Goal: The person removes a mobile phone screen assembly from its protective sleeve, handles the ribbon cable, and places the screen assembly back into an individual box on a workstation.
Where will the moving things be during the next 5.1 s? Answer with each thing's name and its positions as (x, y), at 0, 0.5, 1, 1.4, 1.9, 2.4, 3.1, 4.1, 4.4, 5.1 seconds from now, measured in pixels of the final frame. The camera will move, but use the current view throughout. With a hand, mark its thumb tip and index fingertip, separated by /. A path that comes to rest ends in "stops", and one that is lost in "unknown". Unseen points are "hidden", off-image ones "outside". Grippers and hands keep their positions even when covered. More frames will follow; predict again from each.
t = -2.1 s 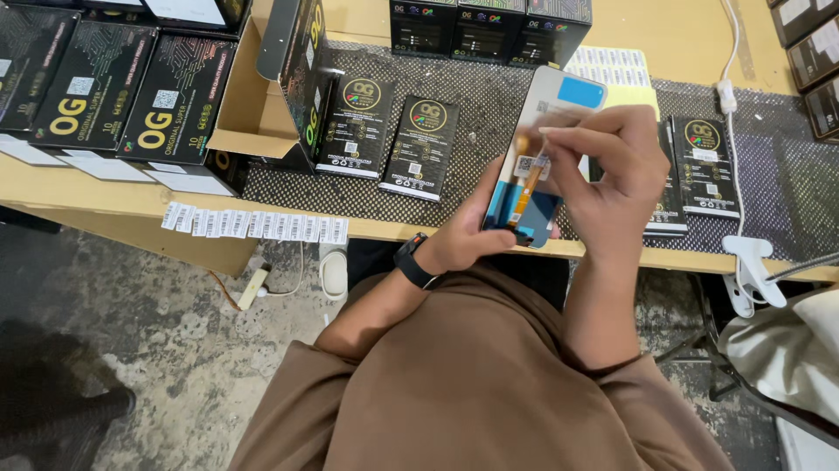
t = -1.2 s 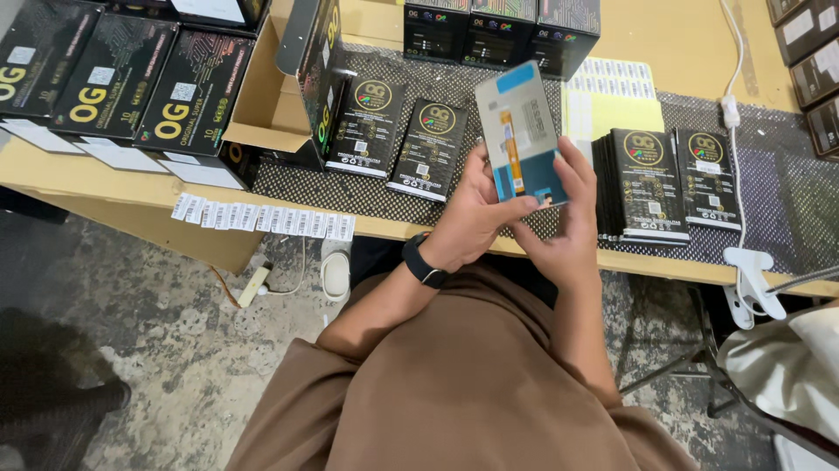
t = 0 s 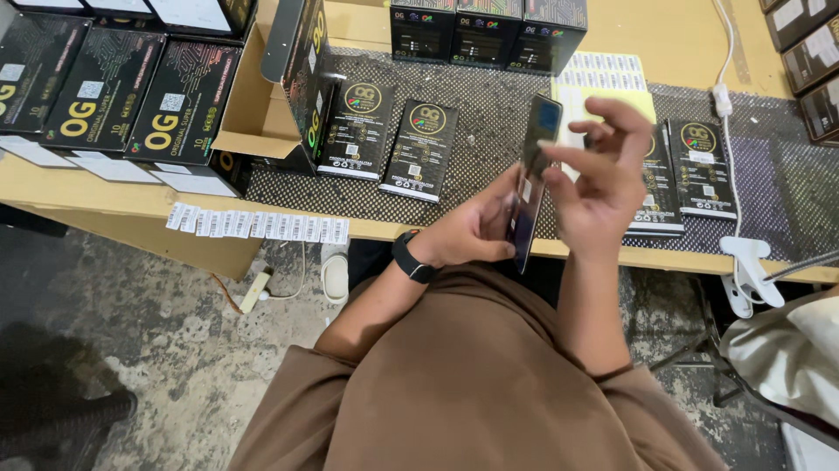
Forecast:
phone screen assembly with orange ribbon cable: (535, 183) (550, 204) (548, 169) (514, 156) (515, 156) (515, 156) (501, 200) (517, 163) (516, 167) (497, 147)
left hand: (519, 254)/(533, 154) (526, 273)/(545, 174) (527, 244)/(520, 144) (505, 223)/(505, 139) (517, 230)/(541, 195) (526, 234)/(535, 223) (517, 209)/(525, 208) (460, 213)/(490, 198) (473, 198)/(493, 199) (453, 184)/(456, 183)
right hand: (542, 169)/(545, 146) (596, 190)/(563, 128) (609, 121)/(612, 97) (519, 143)/(538, 101) (520, 144)/(501, 119) (519, 143)/(498, 116) (513, 203)/(497, 134) (531, 151)/(532, 114) (543, 142)/(534, 138) (563, 154)/(567, 144)

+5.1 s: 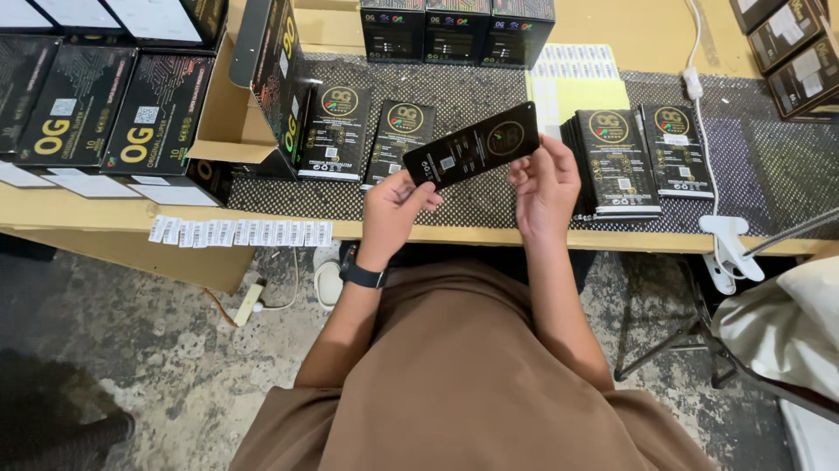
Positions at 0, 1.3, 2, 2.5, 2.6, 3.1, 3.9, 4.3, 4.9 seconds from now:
phone screen assembly with orange ribbon cable: (472, 147) (473, 164) (469, 163) stops
left hand: (430, 185)/(433, 184) (411, 188)/(414, 175) (407, 183)/(409, 174) (405, 182)/(406, 169) (406, 183)/(406, 171) stops
right hand: (537, 150)/(540, 140) (472, 246)/(472, 240) (523, 218)/(523, 216) (521, 215)/(520, 212) (520, 216)/(520, 213) (523, 217)/(522, 214) (587, 347)/(542, 344) unknown

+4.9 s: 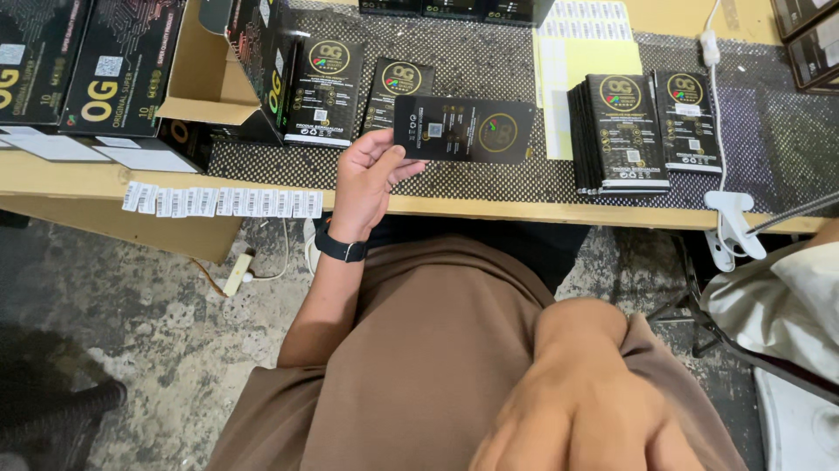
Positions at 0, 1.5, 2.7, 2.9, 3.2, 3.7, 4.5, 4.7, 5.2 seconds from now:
phone screen assembly with orange ribbon cable: (464, 130) (452, 106) (455, 118) (457, 119) (458, 121) (461, 123) (464, 133) (466, 136) (467, 141)
left hand: (402, 150)/(397, 139) (405, 148)/(398, 140) (394, 141)/(393, 124) (394, 139)/(394, 124) (396, 140)/(397, 124) (400, 138)/(398, 119) (404, 147)/(403, 125) stops

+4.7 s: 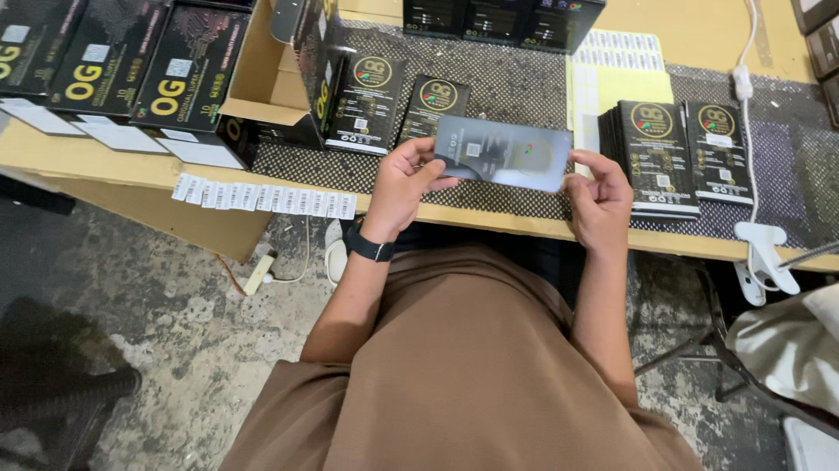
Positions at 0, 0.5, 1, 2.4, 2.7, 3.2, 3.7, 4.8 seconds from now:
phone screen assembly with orange ribbon cable: (502, 153) (503, 158) (500, 169) (507, 188) (508, 190) (511, 196) (498, 158) (494, 104)
left hand: (442, 159)/(443, 139) (437, 161)/(440, 142) (442, 168)/(445, 154) (442, 164)/(448, 160) (443, 167)/(448, 163) (453, 173)/(453, 171) (446, 164)/(443, 156) (465, 162)/(446, 137)
right hand: (571, 174)/(580, 156) (559, 188)/(564, 182) (566, 184)/(570, 180) (579, 177)/(583, 178) (583, 175)/(584, 177) (593, 176)/(596, 182) (617, 206)/(620, 210) (498, 167)/(503, 139)

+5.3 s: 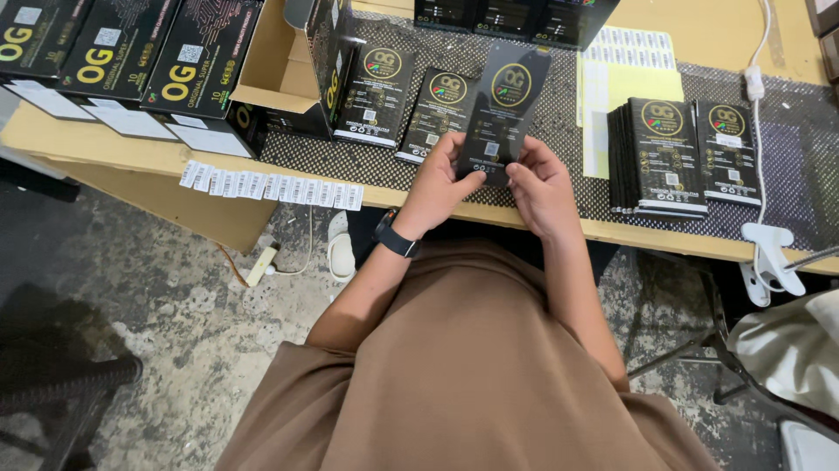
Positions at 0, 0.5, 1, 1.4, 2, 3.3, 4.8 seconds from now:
phone screen assembly with orange ribbon cable: (503, 113) (517, 126) (519, 127) (528, 123) (481, 107) (506, 145) (526, 155)
left hand: (485, 172)/(477, 140) (488, 182)/(485, 152) (492, 187)/(490, 153) (492, 175)/(479, 132) (471, 161)/(477, 130) (480, 227)/(499, 168) (491, 218)/(514, 163)
right hand: (507, 168)/(514, 137) (506, 167)/(510, 147) (519, 161)/(513, 147) (527, 157)/(524, 143) (504, 179)/(508, 147) (588, 139)/(592, 136) (522, 132)/(614, 78)

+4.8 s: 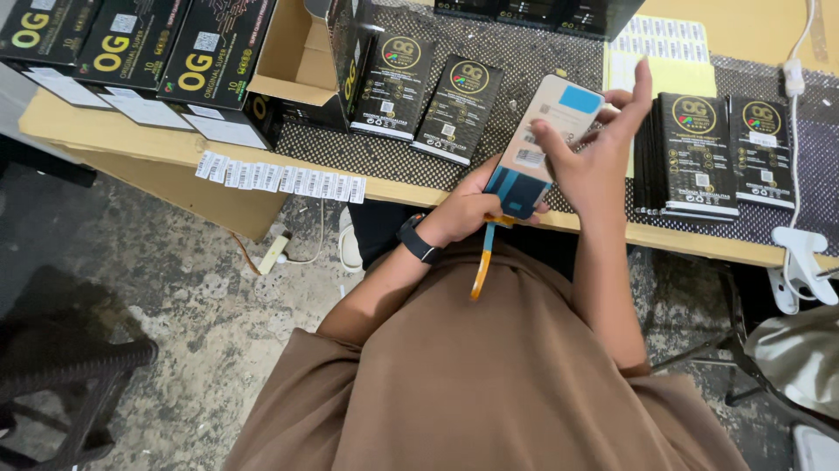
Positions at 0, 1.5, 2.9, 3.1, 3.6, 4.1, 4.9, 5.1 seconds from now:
phone screen assembly with orange ribbon cable: (544, 147) (582, 133) (697, 168) (694, 161) hidden hidden hidden hidden
black OG sleeve with gold logo: (458, 109) (458, 109) (508, 186) (524, 188) (560, 169) (722, 122) (693, 150) (701, 149)
black OG sleeve with gold logo: (392, 85) (392, 85) (392, 85) (392, 85) (392, 85) (392, 85) (434, 102) (435, 111)
left hand: (505, 211)/(531, 154) (549, 188)/(563, 135) (517, 214)/(526, 149) (532, 224)/(537, 150) (566, 218)/(556, 125) (497, 156)/(485, 106) (451, 141)/(426, 99) (449, 142)/(430, 102)
right hand: (540, 122)/(642, 65) (565, 160)/(574, 131) (655, 203)/(716, 163) (639, 193)/(689, 166) (577, 208)/(652, 137) (717, 171)/(779, 124) (694, 164)/(731, 139) (741, 159)/(768, 144)

